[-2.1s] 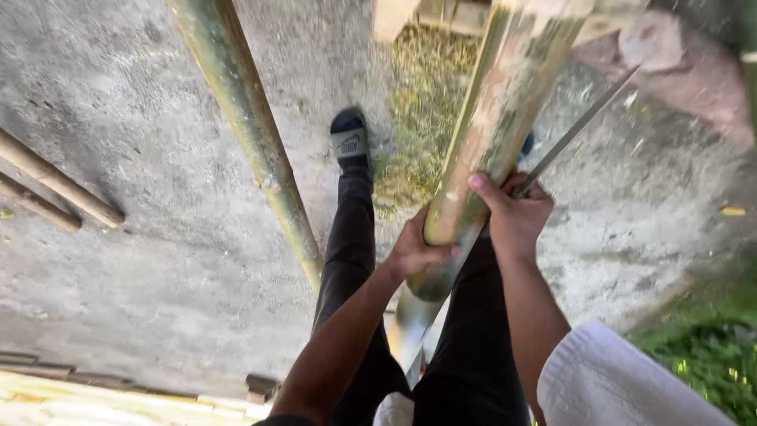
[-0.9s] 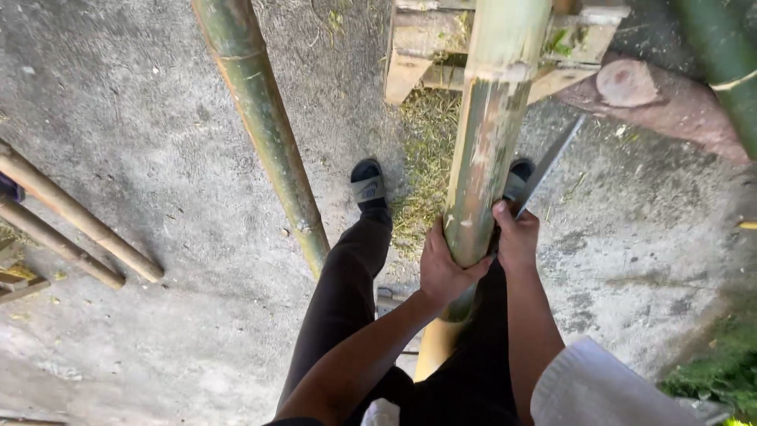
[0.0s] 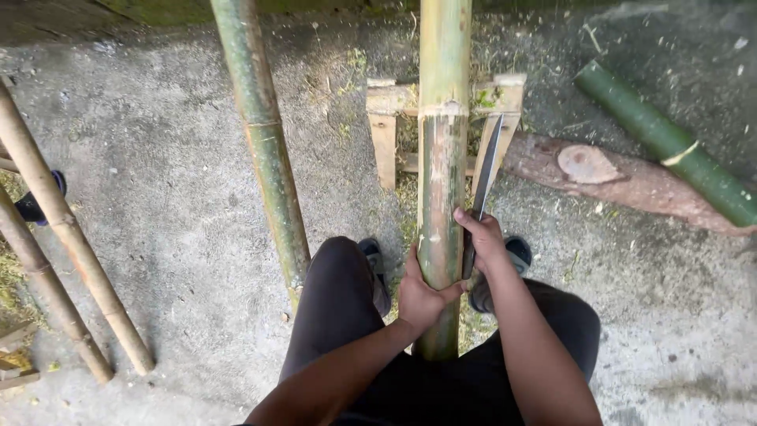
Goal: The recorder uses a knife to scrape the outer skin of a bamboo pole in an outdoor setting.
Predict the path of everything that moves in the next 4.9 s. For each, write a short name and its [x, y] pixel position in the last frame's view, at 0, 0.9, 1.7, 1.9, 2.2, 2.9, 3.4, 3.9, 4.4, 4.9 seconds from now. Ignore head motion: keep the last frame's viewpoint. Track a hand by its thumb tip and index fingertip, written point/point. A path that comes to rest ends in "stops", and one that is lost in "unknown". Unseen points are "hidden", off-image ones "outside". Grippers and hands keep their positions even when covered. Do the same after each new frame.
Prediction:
partly scraped bamboo pole: [442, 166] [447, 163] [434, 172] [425, 173] [431, 177] [454, 151] [448, 164] stops
knife with wooden handle: [481, 195] [491, 194] [511, 255] [470, 261] [458, 253] [435, 237] [447, 229] [443, 232] [448, 227] [447, 227]
left hand: [464, 287]/[412, 243] [452, 280]/[409, 237] [454, 278]/[414, 235] [446, 277]/[412, 232] [446, 278]/[425, 228] [437, 226]/[435, 204] [422, 229]/[450, 224] [417, 232]/[434, 209] [425, 230]/[445, 212] [423, 228]/[444, 209]
right hand: [456, 214]/[459, 220] [458, 216]/[468, 225] [491, 271]/[498, 277] [461, 281]/[502, 294] [448, 268]/[498, 278] [423, 251]/[469, 242] [413, 242]/[460, 240] stops

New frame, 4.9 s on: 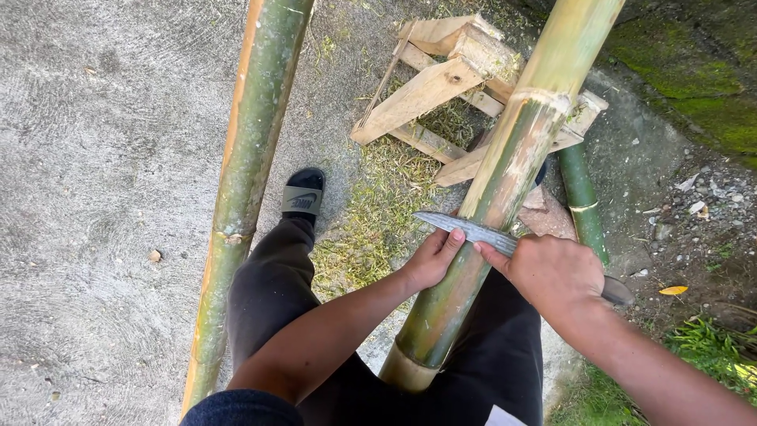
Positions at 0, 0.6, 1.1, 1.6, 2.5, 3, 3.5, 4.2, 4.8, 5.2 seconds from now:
knife with wooden handle: [502, 243] [504, 222] [498, 244] [504, 230] [509, 194] [513, 191] [524, 172] [532, 152] [534, 148] [522, 168]
left hand: [460, 232]/[465, 215] [455, 214]/[474, 214] [453, 230]/[465, 222] [460, 213]/[475, 218] [466, 184]/[487, 189] [468, 184]/[489, 195] [480, 159]/[498, 171] [485, 142]/[499, 154] [483, 138]/[502, 155] [473, 159]/[486, 175]
right hand: [480, 251]/[535, 271] [481, 233]/[536, 257] [470, 252]/[522, 272] [477, 237]/[527, 254] [482, 206]/[534, 225] [483, 203]/[536, 220] [496, 180]/[550, 201] [504, 159]/[564, 183] [502, 151]/[564, 174] [493, 172]/[552, 194]

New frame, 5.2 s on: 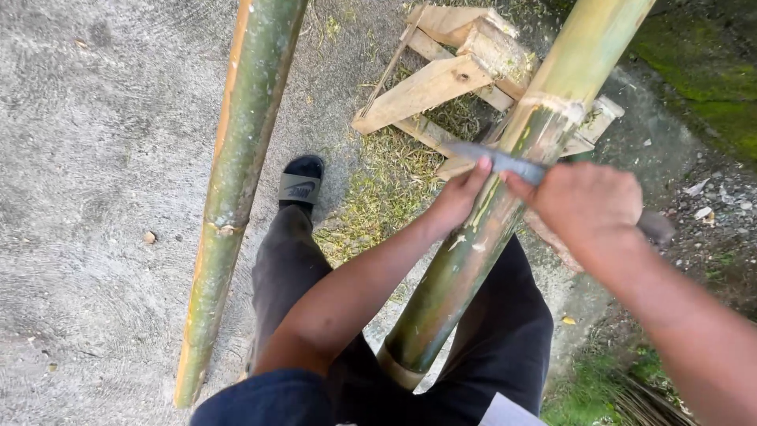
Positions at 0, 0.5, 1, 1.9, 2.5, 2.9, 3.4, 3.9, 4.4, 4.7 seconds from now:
partly scraped bamboo pole: [517, 174] [519, 183] [511, 188] [511, 188] [511, 188] [511, 188] [510, 188] [514, 181] [510, 179] [505, 188]
knife with wooden handle: [537, 175] [545, 181] [541, 194] [544, 276] [529, 274] [591, 226] [561, 187] [554, 188] [555, 152] [556, 173]
left hand: [484, 160]/[495, 175] [492, 164]/[501, 174] [477, 165]/[490, 175] [437, 166]/[436, 189] [457, 218]/[438, 220] [455, 187]/[444, 203] [489, 167]/[501, 161] [495, 165]/[505, 161] [498, 136]/[507, 140] [489, 149]/[453, 120]
right hand: [507, 181]/[567, 208] [522, 189]/[586, 226] [515, 216]/[558, 241] [550, 277]/[526, 284] [527, 281]/[507, 285] [583, 253]/[564, 267] [542, 206]/[597, 212] [535, 207]/[590, 224] [537, 173]/[596, 194] [536, 185]/[597, 207]

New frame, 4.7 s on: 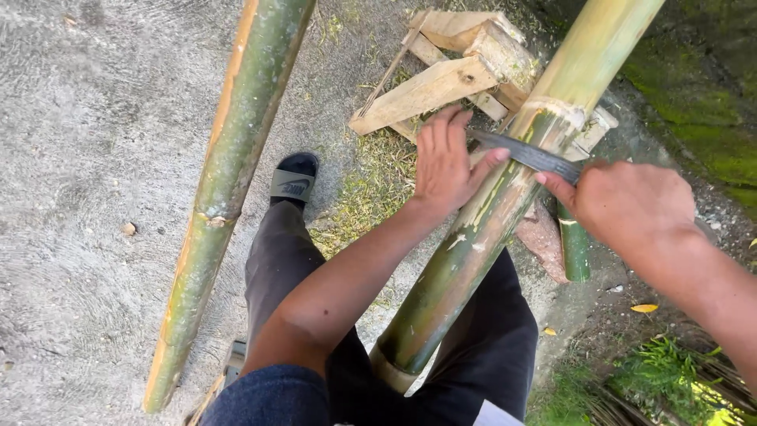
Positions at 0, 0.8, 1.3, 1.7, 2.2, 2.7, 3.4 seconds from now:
knife with wooden handle: [563, 169] [547, 178] [541, 182] [539, 180] [539, 164] [554, 142] [582, 142]
left hand: [500, 145]/[465, 117] [511, 122]/[513, 84] [521, 127]/[504, 70] [517, 118]/[516, 71] [515, 103]/[515, 71] [523, 81]/[517, 50] [558, 82]/[554, 34]
right hand: [544, 179]/[601, 204] [526, 190]/[587, 215] [518, 189]/[572, 215] [521, 195]/[580, 228] [521, 177]/[583, 206] [544, 160]/[605, 183] [565, 157]/[625, 186]

